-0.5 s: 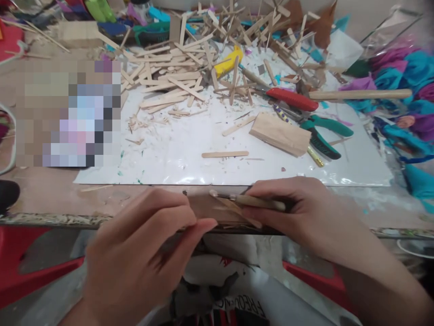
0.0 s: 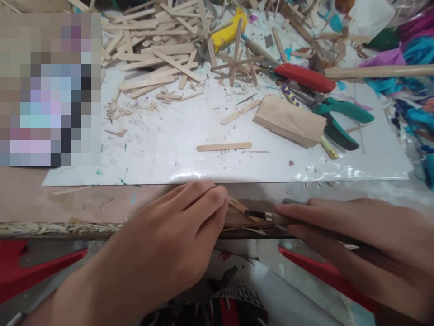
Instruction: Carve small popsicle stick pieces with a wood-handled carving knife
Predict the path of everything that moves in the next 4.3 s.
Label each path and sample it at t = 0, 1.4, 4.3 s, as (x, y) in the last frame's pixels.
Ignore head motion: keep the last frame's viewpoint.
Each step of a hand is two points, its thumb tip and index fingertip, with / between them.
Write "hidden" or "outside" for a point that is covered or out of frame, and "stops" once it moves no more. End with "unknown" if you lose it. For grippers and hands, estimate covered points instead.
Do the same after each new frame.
wood-handled carving knife: (322, 234) (287, 221) (277, 236)
notched popsicle stick: (236, 205) (221, 206) (224, 207)
left hand: (214, 220)/(230, 206) (204, 223)/(219, 231) (207, 226)/(215, 225)
right hand: (301, 224)/(272, 212) (263, 213)/(249, 202) (277, 230)/(240, 205)

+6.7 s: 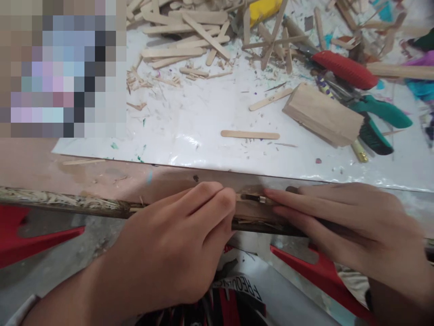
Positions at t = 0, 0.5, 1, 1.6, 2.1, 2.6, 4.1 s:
wood-handled carving knife: (315, 217) (341, 208) (378, 195) (342, 175) (333, 190) (330, 183) (327, 203)
notched popsicle stick: (241, 196) (250, 205) (248, 204) (247, 196) stops
left hand: (226, 215)/(231, 214) (226, 216)/(237, 215) (222, 200)/(228, 220) (220, 191)/(226, 215) stops

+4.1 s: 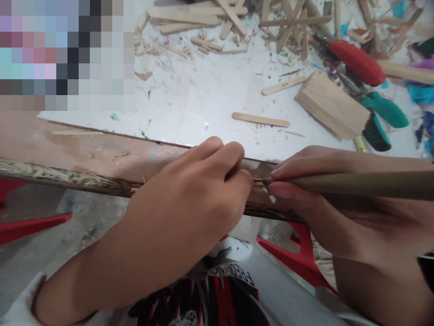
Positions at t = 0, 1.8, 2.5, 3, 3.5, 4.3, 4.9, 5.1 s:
wood-handled carving knife: (353, 185) hidden (350, 229) (345, 232) (309, 259) (284, 273) (375, 172) (369, 157)
left hand: (227, 175)/(232, 196) (225, 176)/(233, 200) (224, 178)/(236, 194) (229, 175)/(234, 198) (228, 181)/(235, 198) (230, 181)/(233, 196) (223, 178)/(239, 191) (220, 179)/(238, 190)

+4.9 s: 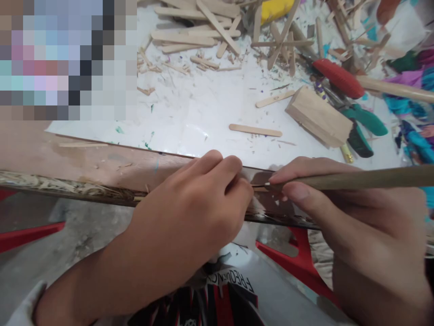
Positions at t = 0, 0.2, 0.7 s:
wood-handled carving knife: (353, 180) (346, 168) (294, 128)
left hand: (221, 186)/(236, 197) (218, 186)/(235, 196) (229, 181)/(237, 193)
right hand: (281, 175)/(273, 184) (266, 183)/(271, 201) (243, 164)/(255, 179)

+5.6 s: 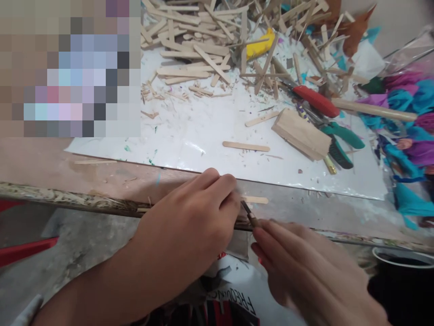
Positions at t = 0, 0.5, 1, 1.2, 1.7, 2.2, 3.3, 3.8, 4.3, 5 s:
wood-handled carving knife: (275, 258) (296, 260) (324, 262) (340, 230) (325, 280) hidden (318, 169) stops
notched popsicle stick: (245, 198) (244, 199) (247, 198) (245, 199) (247, 199) (245, 192) (239, 193) stops
left hand: (224, 206)/(230, 213) (234, 211)/(239, 212) (234, 217)/(237, 215) (232, 214)/(236, 215) (227, 208)/(240, 215) (210, 194)/(233, 210) (210, 194)/(223, 208) (212, 194)/(222, 210) (210, 196)/(222, 209) (205, 199)/(221, 216)

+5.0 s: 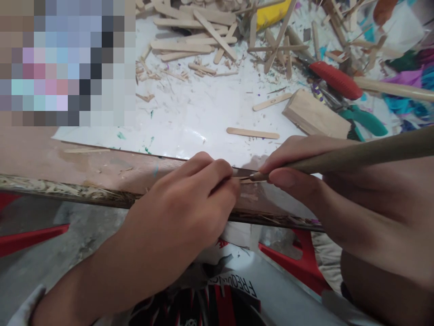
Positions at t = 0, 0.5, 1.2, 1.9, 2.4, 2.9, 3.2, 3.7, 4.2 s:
wood-handled carving knife: (346, 158) (337, 156) (374, 168) (360, 176) (344, 184) (345, 185) (343, 203) (314, 215) hidden
notched popsicle stick: (244, 181) (241, 182) (245, 183) (247, 191) (247, 195) (245, 194) (245, 195) (240, 193) (245, 191)
left hand: (206, 190)/(224, 208) (214, 182)/(228, 203) (208, 177)/(230, 197) (223, 190)/(234, 216) (198, 192)/(219, 217) (204, 189)/(219, 213) (206, 187)/(220, 217) (202, 189)/(223, 207) (203, 188)/(221, 203)
right hand: (268, 170)/(265, 178) (251, 175)/(263, 196) (284, 173)/(300, 174) unknown

